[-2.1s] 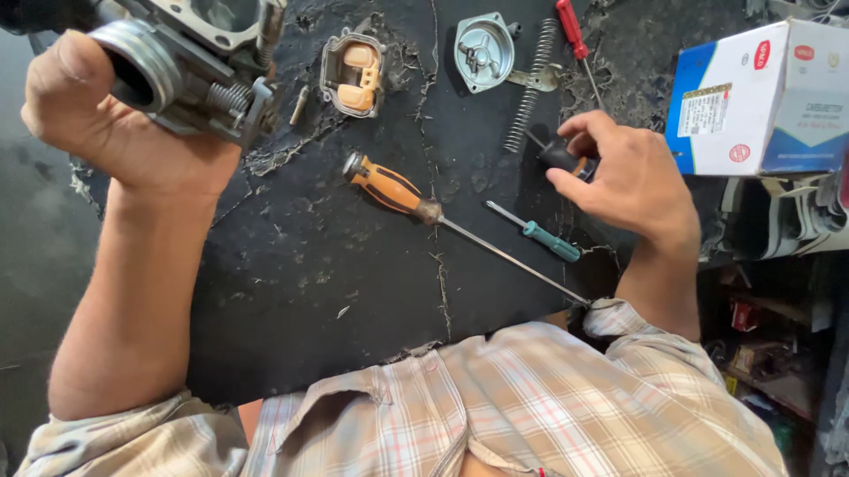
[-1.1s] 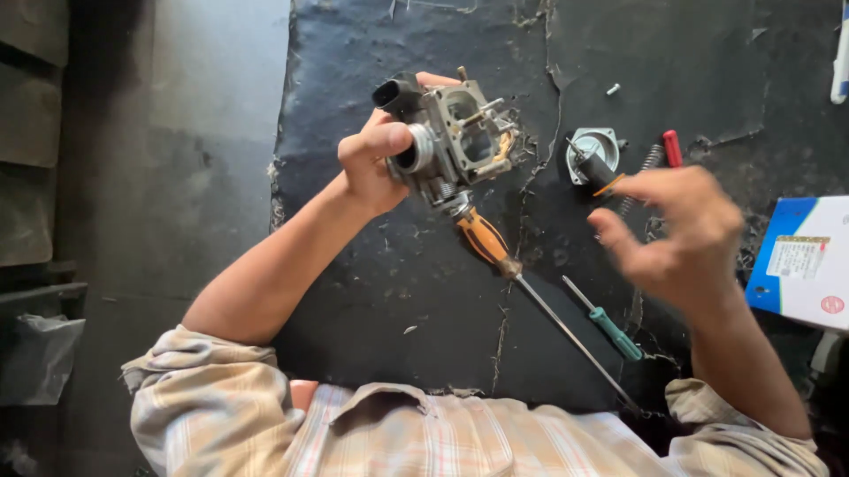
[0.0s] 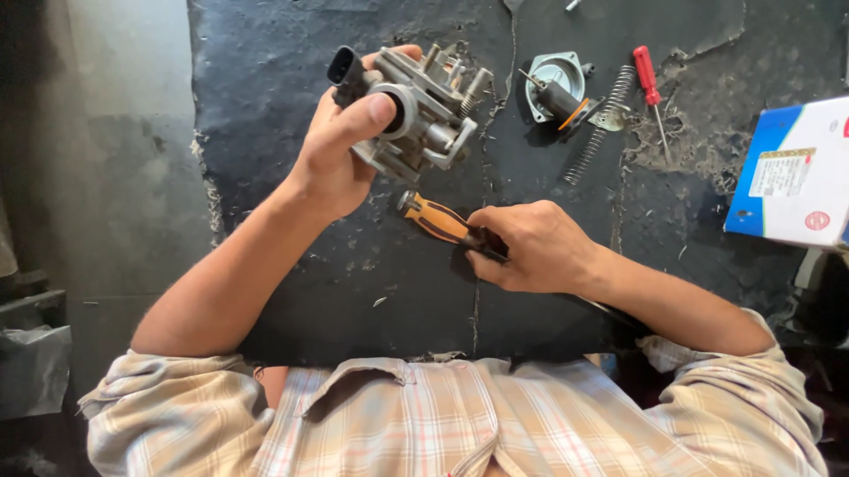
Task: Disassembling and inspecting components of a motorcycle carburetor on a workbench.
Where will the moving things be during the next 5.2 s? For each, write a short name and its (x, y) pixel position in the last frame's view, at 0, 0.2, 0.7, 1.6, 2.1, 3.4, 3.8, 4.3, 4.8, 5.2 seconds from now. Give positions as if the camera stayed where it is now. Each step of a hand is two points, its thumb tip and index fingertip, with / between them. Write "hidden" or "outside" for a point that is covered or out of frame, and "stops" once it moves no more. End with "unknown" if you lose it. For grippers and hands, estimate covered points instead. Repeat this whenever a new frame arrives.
metal carburetor body: (411, 114) (428, 124) (467, 159) (476, 168) (482, 177) (521, 191) (465, 211) (447, 192) (458, 211) (462, 214)
long orange-handled screwdriver: (480, 241) (471, 241) (509, 254) stops
left hand: (383, 107)/(414, 52) (403, 143)/(422, 64) (464, 231)/(439, 106) (478, 231)/(423, 122) (454, 201)/(459, 149) (492, 271)/(444, 106) (457, 299)/(447, 132) (402, 215)/(440, 162) (441, 231)/(452, 180) (445, 241)/(447, 184)
right hand: (474, 258)/(473, 226) (468, 261)/(471, 217) (518, 220)/(515, 162) (523, 211)/(525, 153) (510, 199)/(530, 162) (510, 212)/(496, 174) (482, 235)/(487, 198) (600, 181)/(621, 161) (539, 204)/(540, 191) (519, 212)/(494, 193)

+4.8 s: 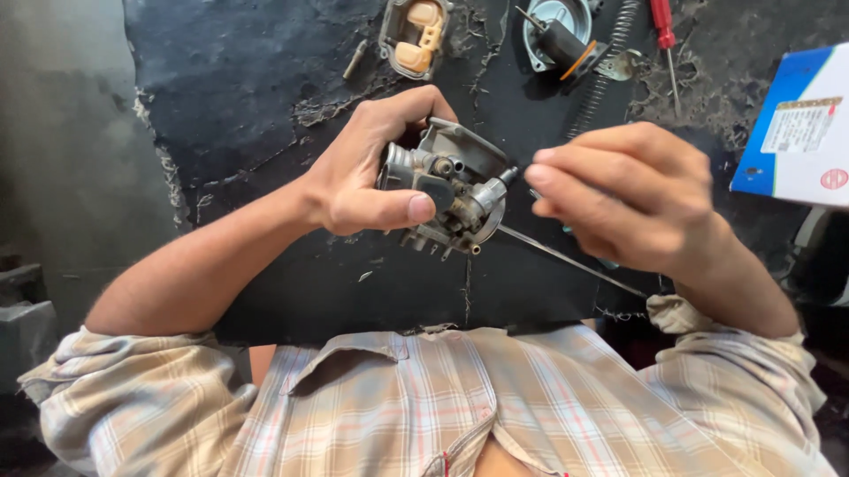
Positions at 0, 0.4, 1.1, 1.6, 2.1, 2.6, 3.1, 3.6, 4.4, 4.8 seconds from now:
metal carburetor body: (448, 186) (451, 189) (444, 174) (457, 165) (456, 159) (444, 156) (443, 145) (434, 146) (414, 256) (425, 258)
long orange-handled screwdriver: (507, 232) (507, 232) (507, 232) (507, 232) (468, 236) (462, 267) (445, 266) (467, 258) stops
red-handled screwdriver: (667, 42) (667, 42) (667, 42) (667, 42) (667, 42) (667, 42) (667, 42) (667, 42) (615, 232) (577, 226)
left hand: (427, 210)/(443, 149) (431, 221)/(437, 154) (432, 208)/(433, 137) (443, 252)/(438, 126) (438, 266)/(431, 117) (433, 275)/(420, 114) (435, 263)/(413, 110) (369, 216)/(419, 98) (430, 167)/(483, 161) (456, 177)/(494, 181)
right hand: (538, 179)/(540, 165) (516, 188)/(487, 167) (519, 167)/(496, 145) (547, 188)/(571, 150) (473, 242)/(475, 216) (473, 267)/(465, 241) (475, 272)/(456, 237) (582, 146)/(585, 137) (656, 232)/(670, 195) (611, 250)/(611, 202)

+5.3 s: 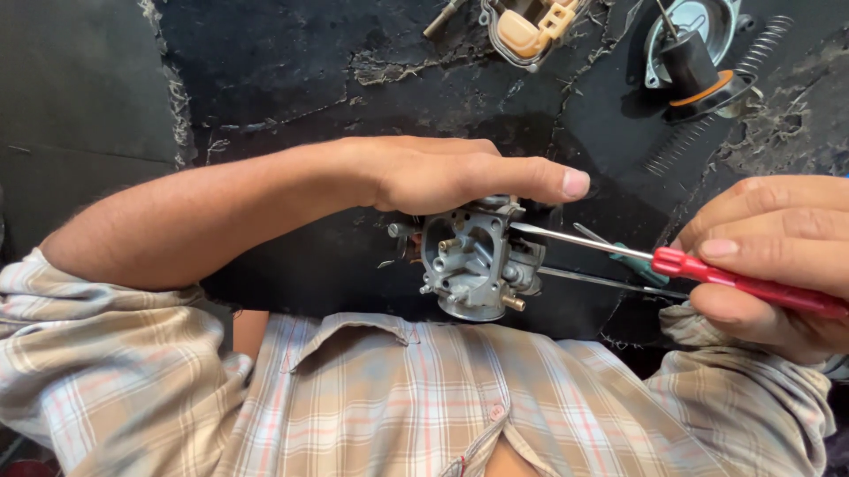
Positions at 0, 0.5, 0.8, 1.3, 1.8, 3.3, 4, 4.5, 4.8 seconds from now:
red-handled screwdriver: (671, 262) (668, 252) (663, 263) (667, 265) (662, 262) (637, 280) (636, 273) (583, 279) (639, 299)
left hand: (565, 188)/(533, 195) (568, 183)/(520, 213) (570, 182)/(521, 230) (573, 187)/(515, 240) (574, 192)/(521, 242) (568, 204)/(491, 253) (570, 224)/(464, 242) (566, 227)/(467, 237) (566, 218)/(480, 236)
right hand: (699, 304)/(719, 248) (677, 295)/(704, 240) (666, 311)/(695, 246) (672, 305)/(691, 252) (660, 289)/(690, 266) (675, 318)/(624, 295) (650, 296)/(637, 259) (663, 342)/(601, 282) (670, 359)/(606, 287)

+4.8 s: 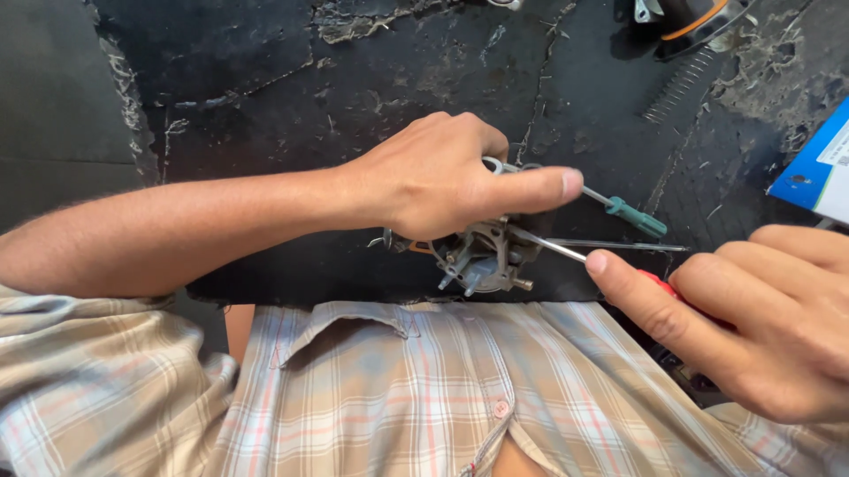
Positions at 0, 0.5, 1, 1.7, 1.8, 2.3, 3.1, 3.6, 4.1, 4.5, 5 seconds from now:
red-handled screwdriver: (647, 278) (640, 282) (632, 286) (601, 282) (599, 284) (627, 300) (589, 286) (617, 290) (564, 335) (574, 319) (550, 349)
left hand: (565, 193)/(471, 212) (558, 212)/(466, 213) (558, 212)/(465, 213) (564, 210)/(466, 217) (564, 212)/(467, 216) (560, 218)/(460, 219) (560, 222)/(460, 218) (495, 307)/(493, 204) (436, 266)/(487, 213) stops
right hand: (678, 336)/(610, 265) (637, 296)/(588, 271) (630, 282)/(587, 273) (624, 317)/(615, 263) (631, 312)/(616, 268) (636, 301)/(597, 305) (640, 302)/(610, 286) (654, 333)/(623, 286) (590, 387)/(577, 378) (582, 379)/(568, 367) (600, 421)/(578, 414)

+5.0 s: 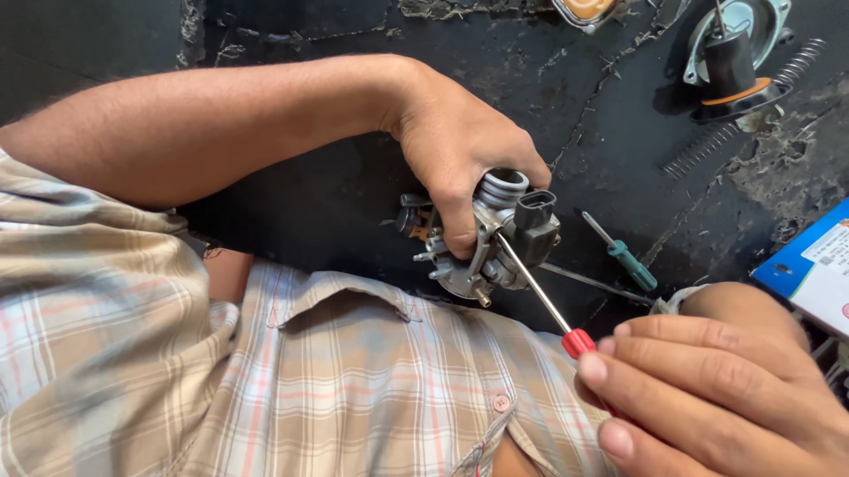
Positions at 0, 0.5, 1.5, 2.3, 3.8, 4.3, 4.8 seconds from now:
red-handled screwdriver: (578, 344) (597, 331) (583, 342) (583, 344) stops
right hand: (611, 418)/(606, 404) (644, 427)/(698, 430) (686, 361)/(749, 356) (622, 413)/(671, 451) (633, 438)/(683, 423) (654, 452)/(694, 439) (660, 458)/(684, 463)

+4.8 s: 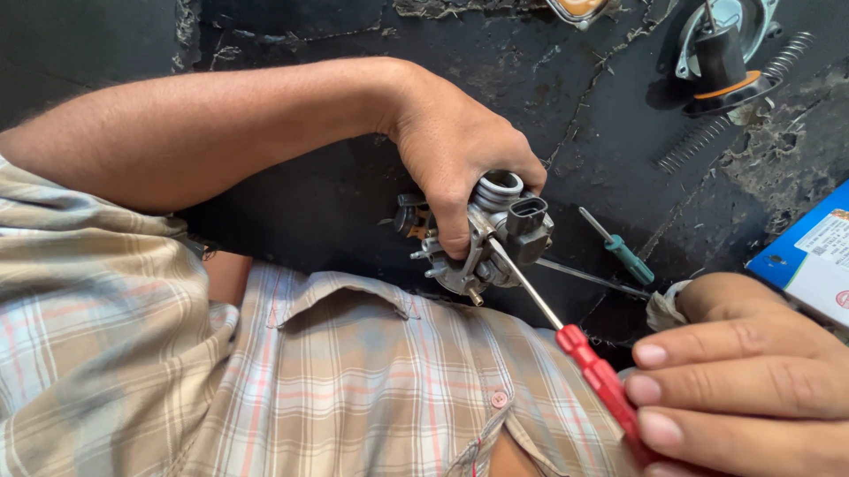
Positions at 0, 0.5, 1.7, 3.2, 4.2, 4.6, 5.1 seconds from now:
right hand: (653, 448)/(677, 452) (654, 438)/(671, 430) (619, 427)/(660, 449) (640, 417)/(673, 428) (658, 460)/(661, 447) (641, 430)/(676, 442) (651, 434)/(674, 453)

